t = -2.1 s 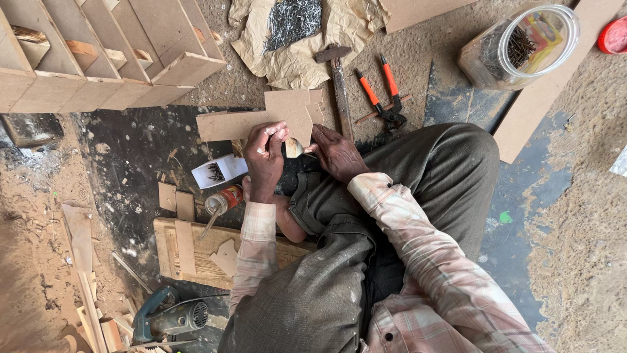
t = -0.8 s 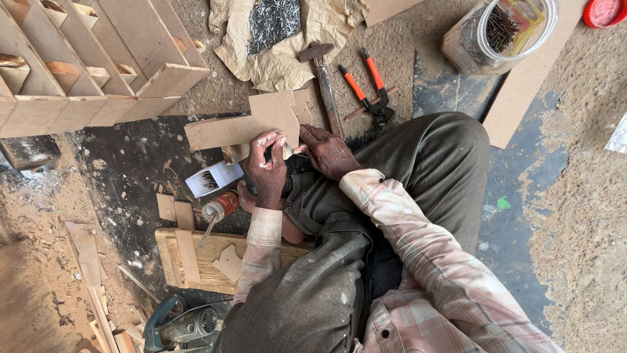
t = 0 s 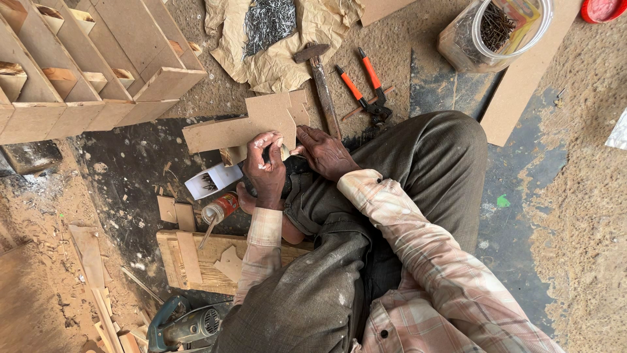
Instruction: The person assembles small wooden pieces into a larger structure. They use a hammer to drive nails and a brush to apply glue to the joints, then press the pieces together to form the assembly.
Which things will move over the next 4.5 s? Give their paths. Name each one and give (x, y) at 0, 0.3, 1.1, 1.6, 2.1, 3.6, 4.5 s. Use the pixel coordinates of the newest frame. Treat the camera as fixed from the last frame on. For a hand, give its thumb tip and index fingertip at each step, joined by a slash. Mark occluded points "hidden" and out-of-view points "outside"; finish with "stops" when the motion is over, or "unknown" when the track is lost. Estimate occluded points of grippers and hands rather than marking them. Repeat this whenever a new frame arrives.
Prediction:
hammer with wooden handle: (321, 85) (321, 85) (321, 85) (323, 86) (344, 101) (303, 150) (306, 149)
small wooden truck-shaped assembly: (251, 129) (251, 129) (246, 130) (246, 131) (237, 135) stops
right hand: (298, 149)/(293, 125) (297, 147)/(293, 124) (314, 131)/(310, 103) (321, 118)/(337, 105) (343, 143)/(353, 129) (342, 177)/(321, 152) (347, 172)/(324, 148)

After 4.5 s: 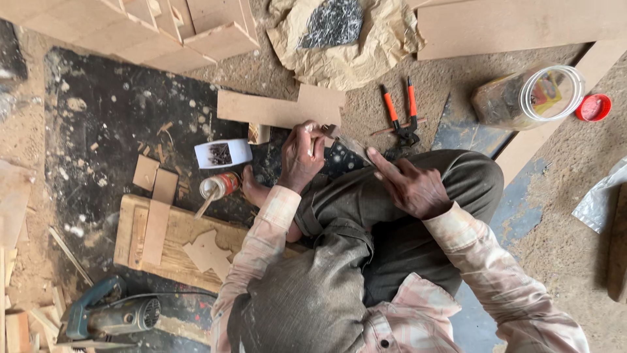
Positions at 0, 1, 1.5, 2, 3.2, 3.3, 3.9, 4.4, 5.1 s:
hammer with wooden handle: (353, 146) (335, 105) (326, 114) (327, 112) (357, 132) (354, 134) (351, 138) stops
left hand: (321, 134)/(315, 127) (317, 135)/(296, 95) (321, 143)/(295, 95) (315, 123)/(291, 92) (320, 128)/(296, 104) (321, 128)/(294, 102) (321, 128)/(292, 105) (318, 127)/(294, 99) (319, 127)/(296, 101)
right hand: (380, 179)/(373, 149) (330, 152)/(355, 123) (334, 143)/(346, 123) (330, 144)/(347, 124) (374, 170)/(376, 137) (374, 172)/(373, 141) (372, 175)/(371, 144) stops

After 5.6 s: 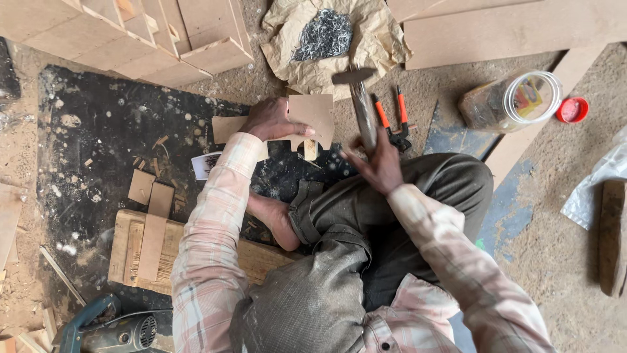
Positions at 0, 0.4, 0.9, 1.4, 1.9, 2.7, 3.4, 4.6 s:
hammer with wooden handle: (363, 111) (336, 105) (331, 111) (357, 126) (344, 96) (347, 140) (346, 142) (362, 132)
right hand: (343, 153)/(364, 131) (323, 135)/(345, 121) (331, 139)/(340, 124) (363, 154)/(370, 140) (342, 115)/(337, 117) (367, 174)/(365, 142) (367, 175)/(365, 142) (376, 162)/(392, 123)

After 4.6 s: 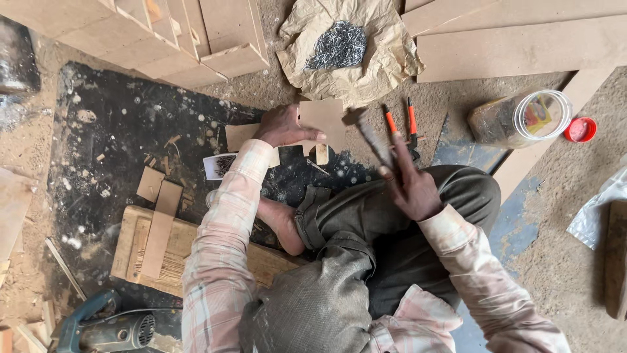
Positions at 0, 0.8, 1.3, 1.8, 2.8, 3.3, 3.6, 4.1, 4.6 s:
hammer with wooden handle: (373, 140) (415, 124) (411, 125) (416, 131) (416, 141) (425, 123) (419, 122) (403, 123) (381, 120)
small wooden truck-shaped assembly: (290, 131) (334, 139) (352, 156) (365, 151) (371, 150) (321, 145) (284, 133) (294, 137) (291, 132)
left hand: (326, 143)/(305, 118) (334, 118)/(333, 112) (333, 118)/(341, 121) (336, 130)/(337, 115) (351, 152)/(357, 139) (331, 159)/(325, 141) (289, 141)/(281, 130) (306, 139)/(297, 129) (307, 143)/(304, 149)
right hand: (386, 171)/(403, 133) (395, 157)/(397, 148) (396, 160)/(396, 140) (398, 154)/(395, 139) (404, 149)/(396, 139) (409, 144)/(401, 134) (397, 147)/(397, 139) (376, 152)/(386, 132) (355, 153)/(368, 137)

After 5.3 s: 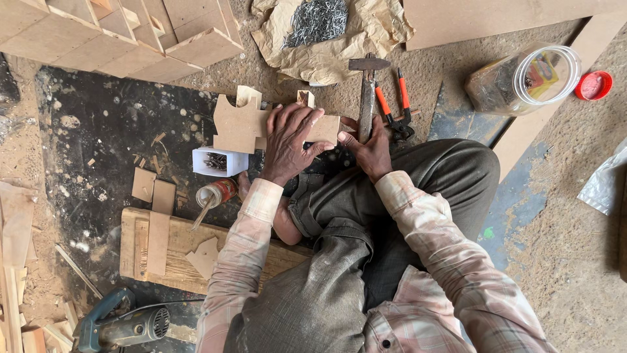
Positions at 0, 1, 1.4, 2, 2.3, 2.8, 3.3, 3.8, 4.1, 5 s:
left hand: (333, 146)/(319, 109) (334, 151)/(320, 111) (333, 151)/(320, 107) (331, 148)/(317, 110) (333, 146)/(316, 111) (332, 145)/(315, 111) (326, 142)/(318, 109) (308, 40)/(304, 27) (300, 23)/(301, 19) (320, 123)/(327, 116)
right hand: (339, 135)/(357, 118) (338, 142)/(355, 125) (336, 142)/(354, 124) (337, 143)/(355, 123) (338, 143)/(355, 124) (338, 144)/(354, 131) (336, 140)/(355, 125) (336, 140)/(354, 125) (336, 142)/(354, 125) (336, 141)/(357, 130)

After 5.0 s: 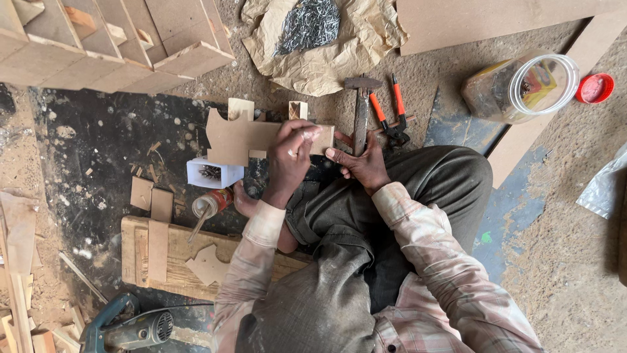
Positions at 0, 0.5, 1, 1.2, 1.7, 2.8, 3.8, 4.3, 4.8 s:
hammer with wooden handle: (361, 116) (360, 120) (359, 121) (359, 120) (358, 122) (379, 136) (353, 160) (360, 162) (354, 161)
left hand: (313, 134)/(319, 127) (319, 140)/(315, 130) (320, 146)/(313, 137) (319, 145)/(313, 136) (320, 143)/(312, 135) (324, 148)/(316, 143) (322, 149)/(317, 138) stops
right hand: (329, 151)/(351, 138) (330, 152)/(353, 140) (331, 157)/(349, 141) (331, 157)/(348, 140) (330, 156)/(349, 140) (375, 171)/(393, 139) (382, 197)/(374, 167) stops

